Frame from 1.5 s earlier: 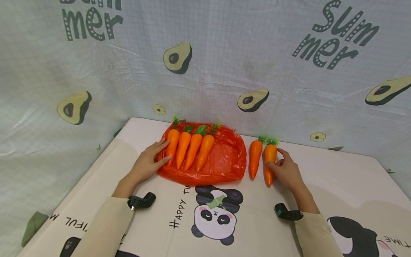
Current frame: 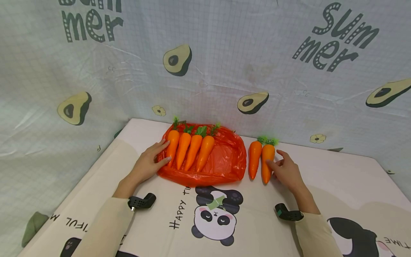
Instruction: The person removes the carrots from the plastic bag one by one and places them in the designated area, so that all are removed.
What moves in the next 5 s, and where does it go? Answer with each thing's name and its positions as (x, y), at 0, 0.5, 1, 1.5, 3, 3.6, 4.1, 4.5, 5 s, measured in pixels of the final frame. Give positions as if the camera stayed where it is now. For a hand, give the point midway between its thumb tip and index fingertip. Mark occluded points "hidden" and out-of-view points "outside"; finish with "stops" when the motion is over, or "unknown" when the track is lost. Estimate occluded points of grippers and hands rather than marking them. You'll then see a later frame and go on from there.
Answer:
right hand: (270, 156) (272, 151) (261, 149) (239, 143) (205, 145) (204, 148) stops

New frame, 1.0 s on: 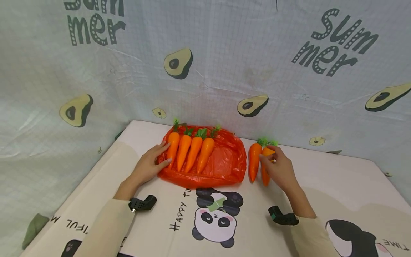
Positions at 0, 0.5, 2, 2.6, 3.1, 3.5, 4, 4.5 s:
right hand: (260, 151) (239, 144) (205, 146) (204, 150) (203, 151) (204, 151) stops

